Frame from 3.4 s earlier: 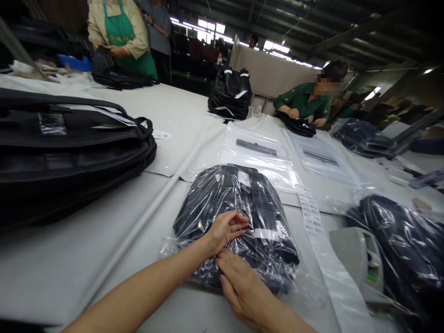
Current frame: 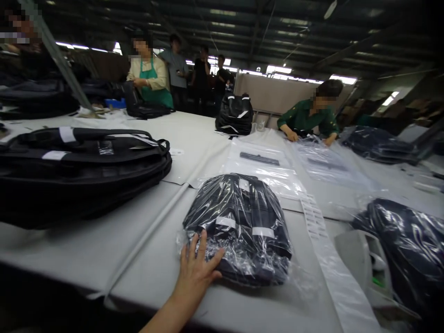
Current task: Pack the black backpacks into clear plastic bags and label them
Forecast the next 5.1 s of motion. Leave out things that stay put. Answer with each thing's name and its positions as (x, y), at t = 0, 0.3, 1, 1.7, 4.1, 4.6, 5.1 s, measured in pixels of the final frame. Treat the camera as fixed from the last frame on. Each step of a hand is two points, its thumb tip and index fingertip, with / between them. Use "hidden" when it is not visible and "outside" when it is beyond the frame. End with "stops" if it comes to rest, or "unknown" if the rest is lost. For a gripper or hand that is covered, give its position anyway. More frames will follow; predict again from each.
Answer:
black backpack in clear plastic bag: (237, 227) (237, 226) (216, 217) (218, 208) (240, 244) hidden hidden
left hand: (222, 273)/(225, 249) (221, 272)/(225, 249) (226, 276)/(223, 249) (227, 276)/(224, 249) (203, 206)/(196, 193) unknown

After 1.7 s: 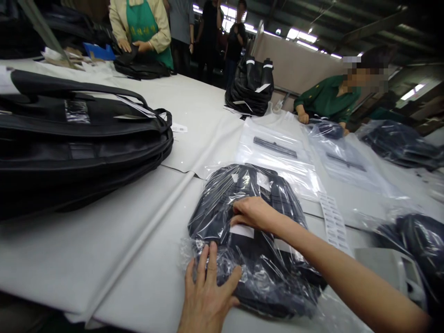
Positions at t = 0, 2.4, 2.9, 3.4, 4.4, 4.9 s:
black backpack in clear plastic bag: (253, 236) (293, 307) hidden hidden outside outside
strip of barcode labels: (334, 227) (334, 227) (335, 230) (329, 227) (343, 225) (329, 212)
left hand: (241, 300)/(240, 268) (219, 214)/(206, 192) unknown
right hand: (231, 224)/(238, 218) (301, 265)/(303, 248) (355, 251)/(353, 244) (349, 239)/(341, 233) (376, 248)/(376, 233) (384, 241)/(372, 237)

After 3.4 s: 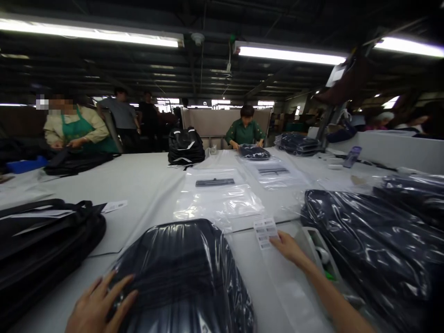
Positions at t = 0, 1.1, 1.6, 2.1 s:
strip of barcode labels: (266, 235) (265, 230) (258, 223) (266, 261)
small barcode sticker: hidden hidden (264, 229) (211, 251)
right hand: (272, 240)/(269, 237) (276, 239)/(274, 227) (281, 230)/(278, 230) (258, 232)/(257, 233)

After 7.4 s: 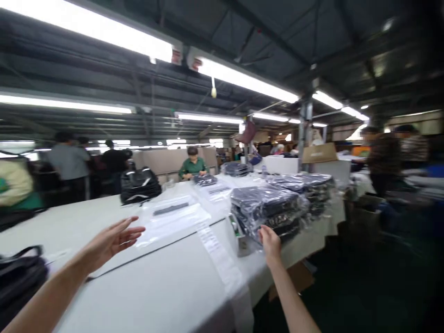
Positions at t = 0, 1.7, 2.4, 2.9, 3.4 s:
black backpack with white tags: (19, 276) outside (111, 283) (133, 285) (143, 267)
left hand: (127, 223)/(133, 220) outside (55, 331)/(61, 315) (108, 254)/(114, 250) (150, 246)/(151, 247)
right hand: (257, 227)/(257, 225) (15, 306)/(43, 292) (175, 258)/(178, 251) (168, 239)/(168, 242) (145, 246)/(143, 243)

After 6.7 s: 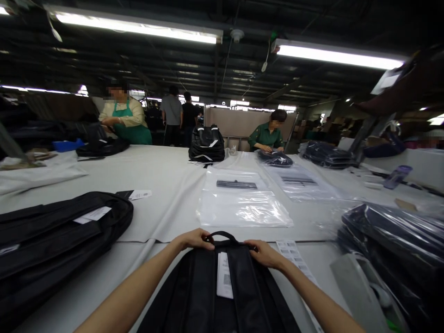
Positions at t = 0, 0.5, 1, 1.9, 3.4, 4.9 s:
black backpack with white tags: (219, 296) (235, 258) (231, 263) (229, 269) outside hidden
left hand: (216, 249)/(214, 247) (218, 267)/(226, 262) (223, 263)/(227, 259) (203, 240)/(201, 250) outside unknown
right hand: (250, 251)/(239, 247) (263, 266)/(247, 246) (253, 259)/(252, 262) (260, 248)/(261, 260) (276, 266)/(273, 254) unknown

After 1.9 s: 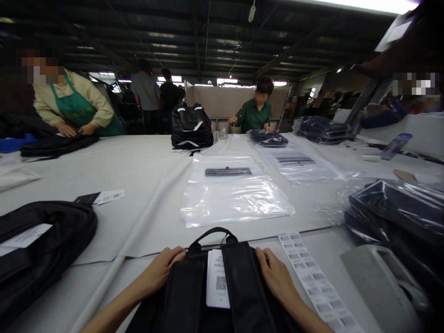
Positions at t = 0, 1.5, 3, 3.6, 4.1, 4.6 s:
black backpack with white tags: (219, 296) outside hidden (216, 316) (211, 285) (212, 261)
right hand: (258, 249)/(261, 263) (284, 288)/(277, 262) unknown

